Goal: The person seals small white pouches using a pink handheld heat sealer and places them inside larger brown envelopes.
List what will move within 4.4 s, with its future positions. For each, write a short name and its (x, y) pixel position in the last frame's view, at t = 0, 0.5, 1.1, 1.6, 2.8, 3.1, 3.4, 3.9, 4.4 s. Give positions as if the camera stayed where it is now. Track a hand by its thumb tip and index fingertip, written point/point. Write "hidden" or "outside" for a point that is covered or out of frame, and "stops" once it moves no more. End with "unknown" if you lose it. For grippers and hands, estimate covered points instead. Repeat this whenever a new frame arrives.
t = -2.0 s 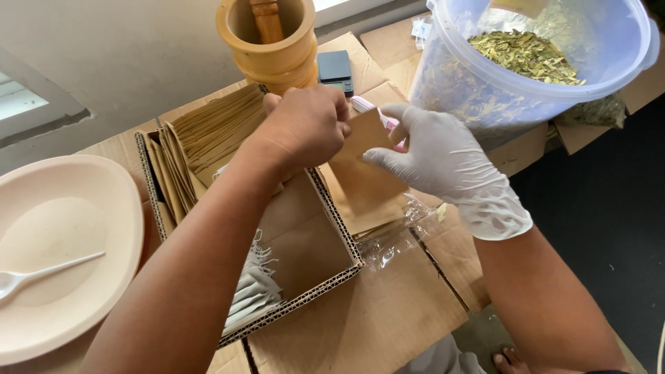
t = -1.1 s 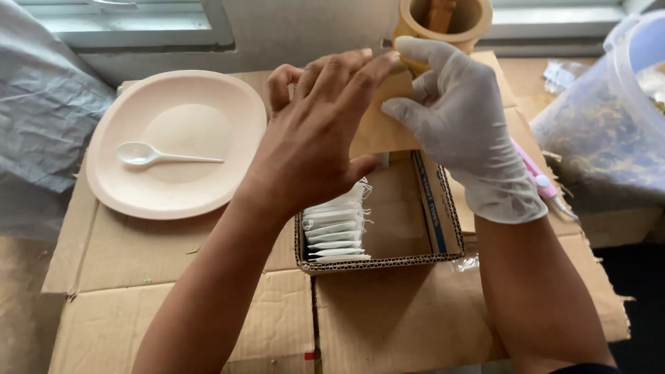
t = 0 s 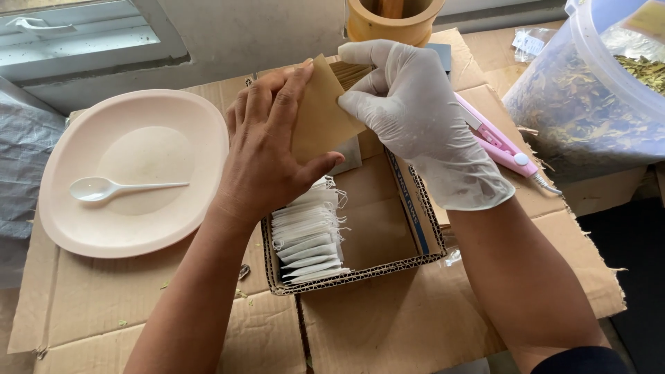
brown paper envelope: (324, 112) (312, 109) (314, 115) (304, 119) (310, 104) (310, 101) (305, 98) (313, 98) (315, 99)
left hand: (343, 159)/(305, 69) (340, 143)/(328, 88) (335, 149)/(314, 90) (320, 150)/(302, 72) (330, 142)/(272, 54) (333, 155)/(269, 53) (335, 145)/(272, 50) (326, 132)/(273, 54) (336, 137)/(274, 58)
right hand: (349, 100)/(339, 54) (322, 92)/(336, 51) (331, 90)/(318, 68) (332, 104)/(303, 46) (325, 104)/(345, 22) (317, 121)/(352, 10) (325, 130)/outside (331, 126)/(341, 3) (334, 127)/outside

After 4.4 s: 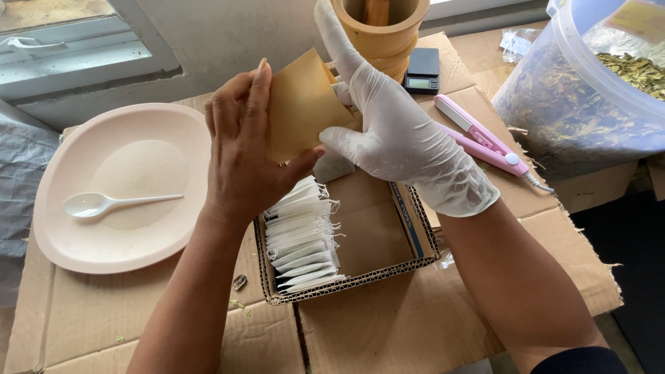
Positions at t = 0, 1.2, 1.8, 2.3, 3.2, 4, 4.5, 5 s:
brown paper envelope: (303, 108) (296, 106) (323, 111) (320, 138) (324, 160) (320, 175) stops
left hand: (326, 144)/(262, 70) (318, 143)/(254, 65) (352, 168)/(284, 73) (342, 168)/(303, 123) (314, 161)/(302, 126) (321, 164)/(298, 154) (313, 160)/(290, 156) (320, 170)/(290, 150)
right hand: (323, 134)/(318, 7) (331, 118)/outside (357, 105)/(336, 2) (353, 131)/(311, 43) (333, 142)/(295, 81) (325, 141)/(299, 77) (335, 119)/(314, 98) (339, 127)/(331, 126)

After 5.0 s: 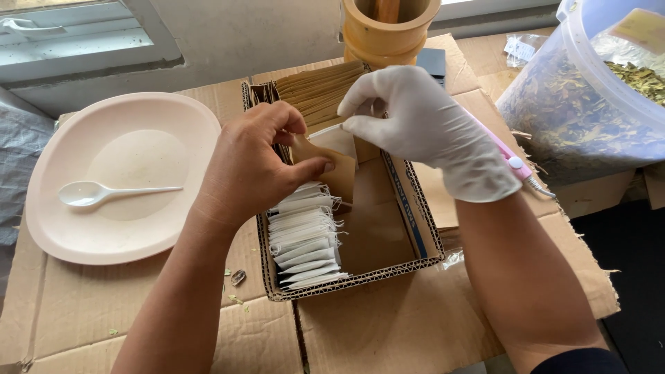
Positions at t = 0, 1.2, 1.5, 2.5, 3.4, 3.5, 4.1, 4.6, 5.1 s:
brown paper envelope: (327, 171) (330, 143) (326, 146) (318, 153) (321, 151) (319, 147) (326, 111) (328, 105) (320, 104)
left hand: (330, 165)/(300, 143) (347, 174)/(318, 116) (341, 177)/(310, 121) (337, 180)/(311, 124) (319, 171)/(320, 112) (335, 176)/(318, 104) (343, 151)/(301, 60) (354, 160)/(293, 58) (356, 153)/(285, 61)
right hand: (350, 122)/(342, 120) (324, 130)/(325, 83) (335, 109)/(315, 64) (331, 153)/(298, 75) (345, 145)/(316, 55) (343, 140)/(328, 49) (341, 118)/(332, 19) (354, 111)/outside (345, 101)/(327, 16)

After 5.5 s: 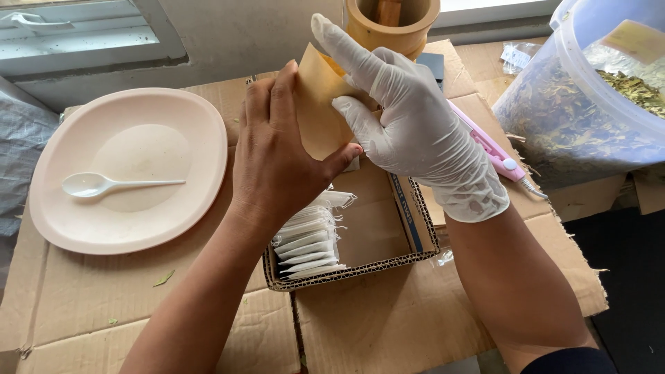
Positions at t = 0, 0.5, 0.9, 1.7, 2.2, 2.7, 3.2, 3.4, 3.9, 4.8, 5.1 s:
brown paper envelope: (324, 104) (329, 108) (329, 119) (324, 132) (320, 134) (317, 133) (321, 132) stops
white tea pouch with string: (352, 163) (352, 163) (352, 163) (352, 163) (352, 163) (345, 133) (337, 67) (343, 59) (322, 82) (286, 88) (301, 87)
left hand: (357, 149)/(292, 65) (360, 156)/(303, 74) (366, 164)/(304, 76) (347, 155)/(314, 112) (347, 148)/(307, 113) (339, 155)/(299, 94) (345, 158)/(294, 85) (345, 158)/(294, 84) (344, 160)/(299, 89) (343, 158)/(286, 75) (342, 157)/(285, 74)
right hand: (346, 100)/(323, 25) (350, 127)/(318, 23) (353, 119)/(308, 42) (329, 139)/(309, 46) (340, 135)/(350, 102) (357, 115)/(364, 111) (374, 55)/(359, 11) (367, 60)/(356, 47) (345, 88)/(344, 23) (327, 97)/(347, 8) (332, 94)/(358, 0)

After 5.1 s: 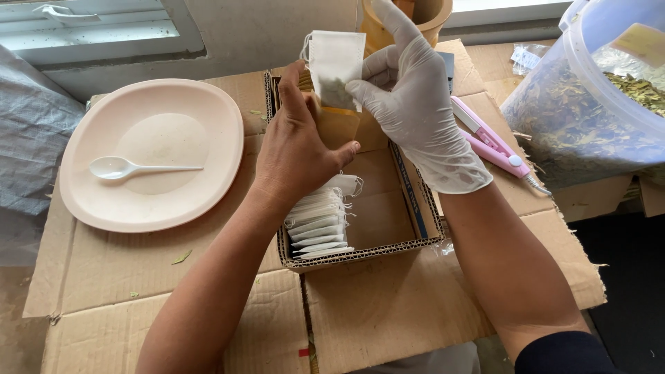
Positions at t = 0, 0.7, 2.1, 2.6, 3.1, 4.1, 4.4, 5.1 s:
brown paper envelope: (337, 125) (334, 124) (336, 122) (342, 126) (342, 124) (344, 119) (351, 119) (356, 108)
white tea pouch with string: (337, 70) (337, 71) (341, 80) (345, 85) (352, 90) (356, 96) (359, 88) (369, 70)
left hand: (354, 148)/(304, 68) (355, 148)/(302, 65) (360, 147)/(302, 62) (361, 149)/(303, 62) (367, 153)/(313, 64) (365, 159)/(324, 70) (363, 161)/(332, 70) (362, 151)/(329, 69)
right hand: (347, 87)/(375, 0) (348, 92)/outside (344, 100)/(367, 15) (347, 98)/(367, 12) (354, 108)/(360, 13) (353, 123)/(356, 21) (359, 97)/(366, 21) (368, 75)/(366, 6)

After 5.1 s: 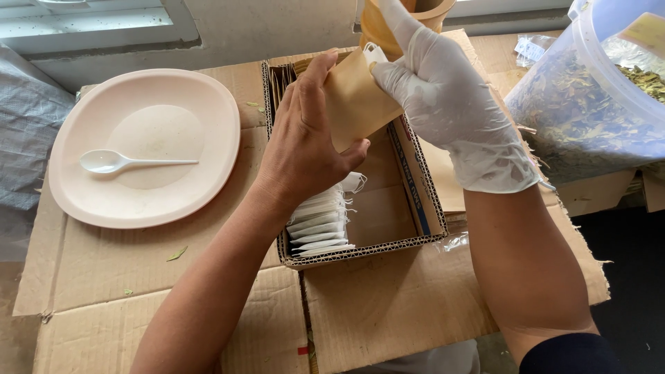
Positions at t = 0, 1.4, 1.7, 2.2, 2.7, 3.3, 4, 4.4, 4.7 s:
brown paper envelope: (359, 99) (354, 79) (348, 80) (350, 77) (347, 76) (345, 75) (338, 72) (343, 75) (337, 72)
left hand: (363, 145)/(330, 57) (379, 136)/(278, 23) (336, 118)/(312, 42) (341, 117)/(322, 40) (336, 113)/(320, 41) (335, 113)/(319, 42) (335, 106)/(309, 40) (337, 108)/(315, 40) (333, 105)/(304, 38)
right hand: (372, 64)/outside (366, 86)/(366, 2) (352, 94)/(357, 18) (365, 87)/(360, 37) (356, 89)/(360, 38) (355, 87)/(357, 35) (355, 71)/(352, 66) (357, 80)/(357, 45) (350, 82)/(364, 51)

